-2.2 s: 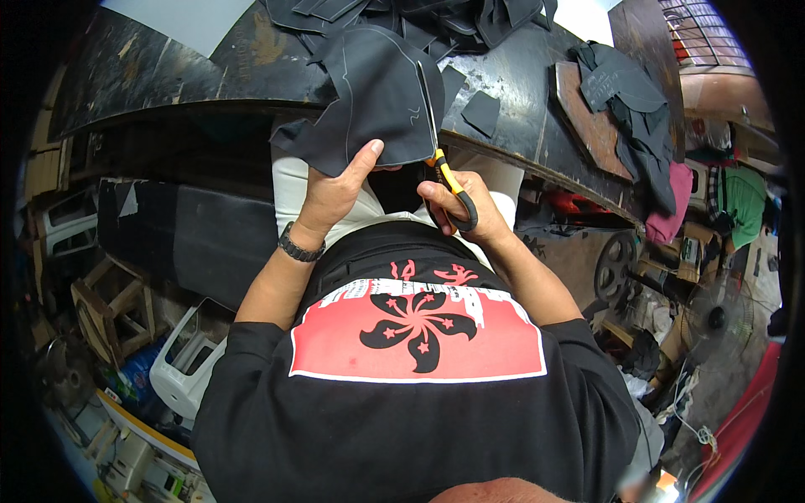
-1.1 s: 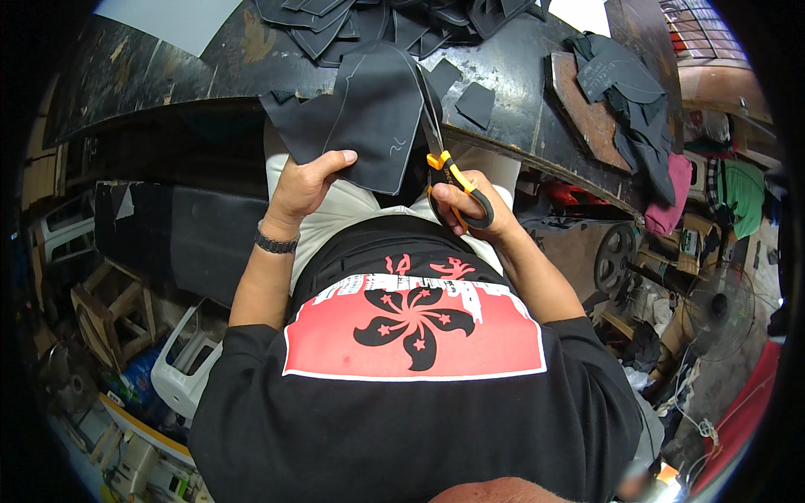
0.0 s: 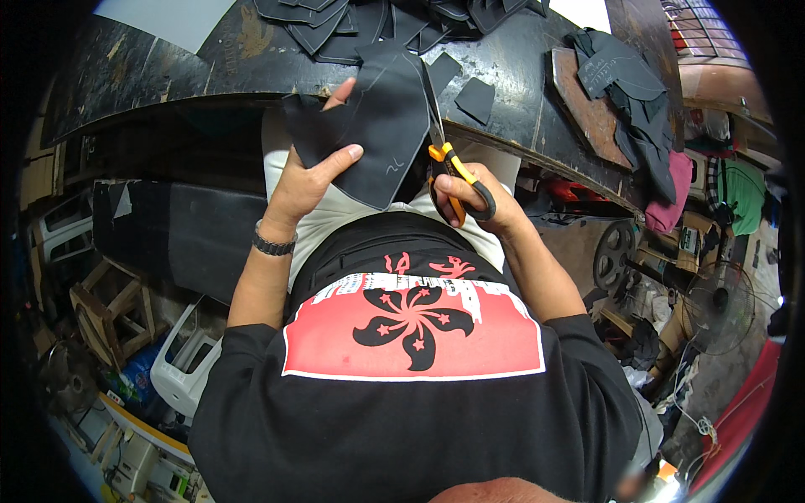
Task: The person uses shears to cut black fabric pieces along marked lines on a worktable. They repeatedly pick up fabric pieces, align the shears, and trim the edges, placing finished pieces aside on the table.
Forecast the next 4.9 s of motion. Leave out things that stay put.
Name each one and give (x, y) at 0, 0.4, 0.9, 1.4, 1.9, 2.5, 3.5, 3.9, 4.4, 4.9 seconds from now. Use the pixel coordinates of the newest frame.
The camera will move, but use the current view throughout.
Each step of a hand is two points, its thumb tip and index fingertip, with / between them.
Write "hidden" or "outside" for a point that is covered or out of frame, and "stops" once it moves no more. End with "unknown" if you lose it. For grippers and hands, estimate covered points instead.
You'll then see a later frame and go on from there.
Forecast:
yellow and black shears: (440, 148) (440, 150) (443, 143) (444, 150) (446, 148) (456, 157) (435, 163) (426, 159) stops
black fabric piece with chalk outline: (377, 130) (379, 134) (383, 143) (381, 150) (383, 154) (368, 156) (340, 63) (330, 68) (325, 62) (328, 73)
left hand: (360, 149)/(351, 86) (362, 152)/(353, 91) (366, 161)/(362, 100) (362, 168)/(364, 106) (363, 171)/(366, 110) (336, 166)/(353, 120) (373, 99)/(361, 71) (358, 103)/(255, 69) (371, 99)/(356, 56) (382, 110)/(350, 51)
right hand: (433, 179)/(446, 202) (428, 181)/(449, 203) (434, 169)/(448, 194) (435, 184)/(449, 203) (436, 179)/(453, 199) (464, 183)/(463, 205) (423, 196)/(425, 210) (413, 191)/(427, 207) (412, 202)/(425, 209) (414, 199)/(423, 207)

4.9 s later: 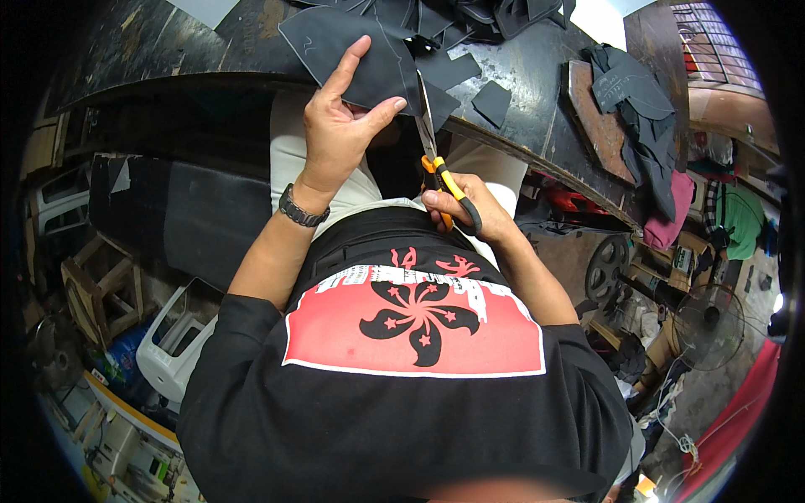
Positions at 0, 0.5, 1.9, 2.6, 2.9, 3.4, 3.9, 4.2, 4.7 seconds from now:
black fabric piece with chalk outline: (348, 60) (349, 60) (357, 62) (376, 86) (374, 85) (373, 85) (375, 94) stops
left hand: (399, 103)/(373, 41) (404, 99)/(370, 37) (416, 108)/(381, 42) (397, 116)/(391, 64) (395, 118)/(384, 61) (397, 117)/(380, 62) (381, 100)/(375, 49) (384, 107)/(367, 42) (386, 106)/(367, 43)

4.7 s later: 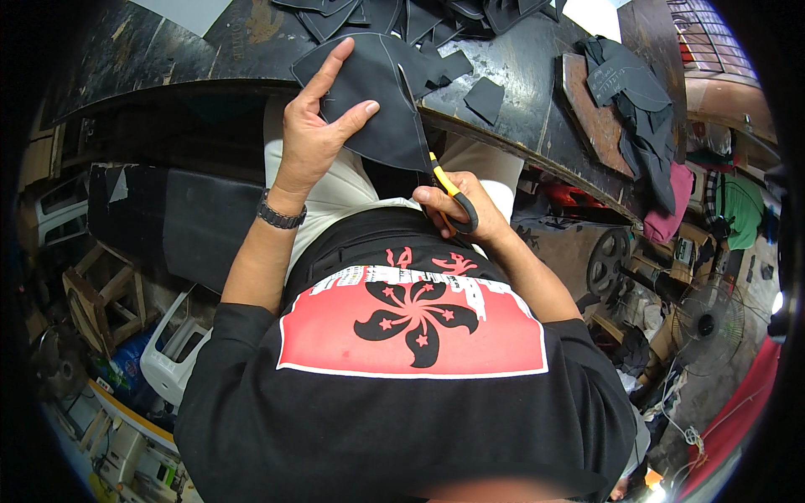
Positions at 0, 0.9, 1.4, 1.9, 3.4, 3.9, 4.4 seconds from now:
yellow and black shears: (433, 160) (440, 173) (438, 171) (434, 169) (427, 153) (427, 132) (425, 124)
black fabric piece with chalk outline: (369, 96) (370, 102) (367, 103) (367, 110) (370, 115) (381, 120) (378, 113)
left hand: (377, 107)/(355, 44) (374, 117)/(348, 57) (370, 116)/(343, 59) (373, 124)/(346, 64) (382, 135)/(355, 74) (389, 137)/(364, 74) (383, 129)/(357, 68)
right hand: (411, 190)/(430, 208) (412, 182)/(428, 208) (410, 185)/(429, 207) (405, 183)/(422, 203) (402, 182)/(420, 198) (412, 162)/(411, 174) (410, 156)/(410, 166)

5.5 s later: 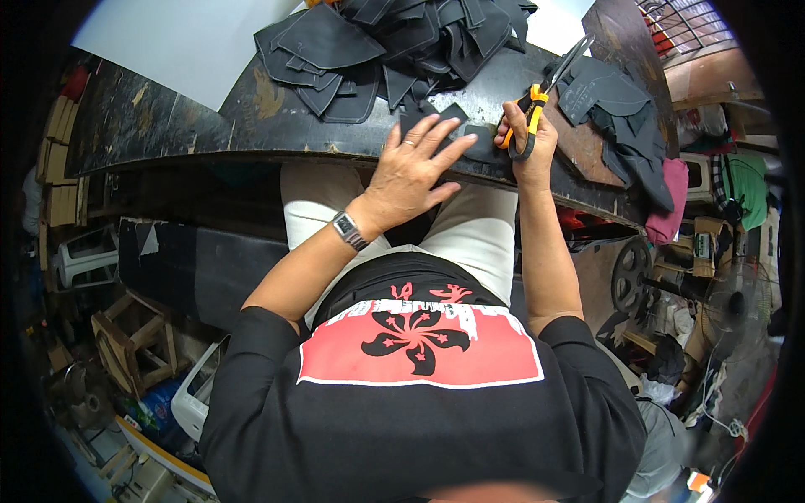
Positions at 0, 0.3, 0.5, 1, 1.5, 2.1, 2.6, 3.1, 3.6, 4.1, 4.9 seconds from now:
yellow and black shears: (538, 96) (538, 94) (536, 95) (528, 96) (594, 100) (583, 76) (578, 72) (638, 92) (633, 82) (605, 83) (582, 120)
long black fabric sheet with chalk outlines: (609, 88) (609, 88) (609, 88) (609, 88) (609, 88) (609, 88) (609, 88) (609, 88) (598, 82) (586, 74) (577, 100)
jagged black fabric offcuts: (428, 118) (446, 123) (444, 124) (459, 162) (430, 226) hidden hidden hidden hidden hidden hidden
dark template card with handwriting: (577, 99) (577, 99) (577, 99) (577, 99) (577, 99) (567, 101) (552, 97) (498, 100) stops
left hand: (450, 186)/(473, 138) (466, 179)/(488, 152) (453, 177)/(472, 169) (458, 181)/(480, 132) (446, 224)/(445, 216) (425, 240)/(436, 213) (478, 163)/(488, 132) (476, 170)/(485, 140) (477, 169)/(485, 140) (476, 169)/(485, 140) (477, 153)/(482, 124)
right hand: (504, 103)/(505, 108) (502, 105)/(504, 108) (503, 104)/(504, 109) (494, 103)/(500, 116) (556, 113)/(565, 120) (566, 96)/(583, 94) (561, 96)/(575, 94) (622, 105)/(639, 118) (630, 103)/(639, 104) (594, 97)/(618, 98) (598, 83)/(609, 85)

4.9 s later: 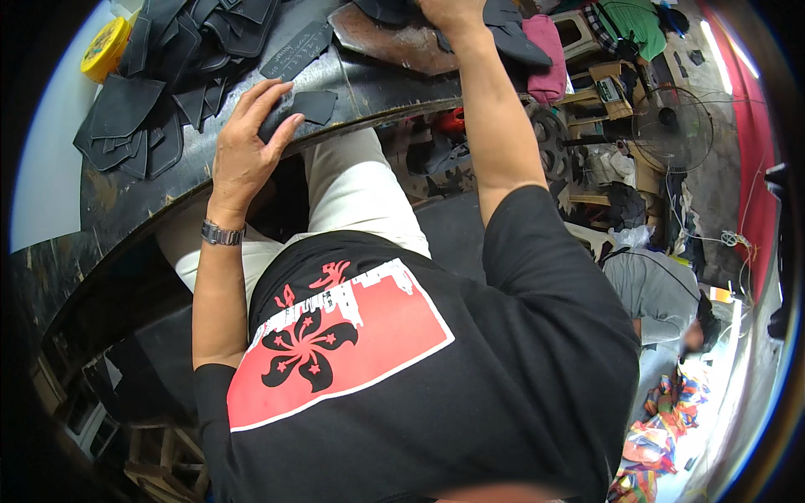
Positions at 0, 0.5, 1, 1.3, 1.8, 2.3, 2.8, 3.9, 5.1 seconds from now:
yellow and black shears: (402, 22) (388, 64) (399, 71) (368, 105) (347, 93) (327, 96) (305, 92) (315, 80) (312, 102)
long black fabric sheet with chalk outlines: (392, 8) (332, 9) outside (270, 29) (223, 166) (196, 177) (211, 183) (218, 177) (234, 192)
left hand: (296, 116)/(288, 86) (288, 51)/(283, 38) (338, 44)/outside (253, 81)/(246, 29) (213, 157)/(180, 123) (147, 160)/(119, 142) (189, 182)/(173, 149) (242, 176)/(204, 124) (257, 195)/(228, 161)
right hand: outside (391, 67)/(405, 68) (383, 78)/(402, 68) (333, 130)/(341, 114) (319, 155)/(314, 137) (314, 154)/(316, 149) (289, 145)/(288, 146) (295, 136)/(289, 131) (293, 161)/(292, 153)

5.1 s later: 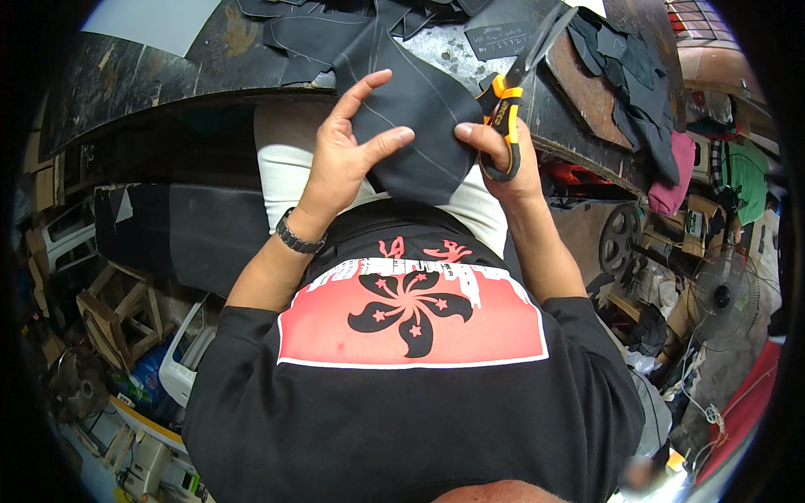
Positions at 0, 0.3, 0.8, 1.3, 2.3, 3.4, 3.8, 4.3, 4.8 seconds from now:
yellow and black shears: (507, 88) (459, 120) (432, 130) (431, 135) (436, 134) stops
long black fabric sheet with chalk outlines: (409, 116) (365, 52) (359, 41) (349, 37) (356, 52) (360, 62) (362, 69) (370, 83) (369, 87)
left hand: (413, 131)/(399, 83) (366, 71)/(329, 12) (364, 54)/(308, 8) (354, 49)/(292, 6) (362, 69)/(319, 8) (368, 86)/(333, 17) (373, 93)/(339, 22) (381, 106)/(347, 35) (387, 118)/(356, 45)
right hand: (460, 124)/(459, 116) (446, 162)/(442, 162) (420, 167)/(416, 171) (416, 168)/(426, 185) (427, 167)/(440, 184) (425, 175)/(443, 190) (422, 169)/(438, 185) (425, 172)/(448, 188) (423, 168)/(445, 186)

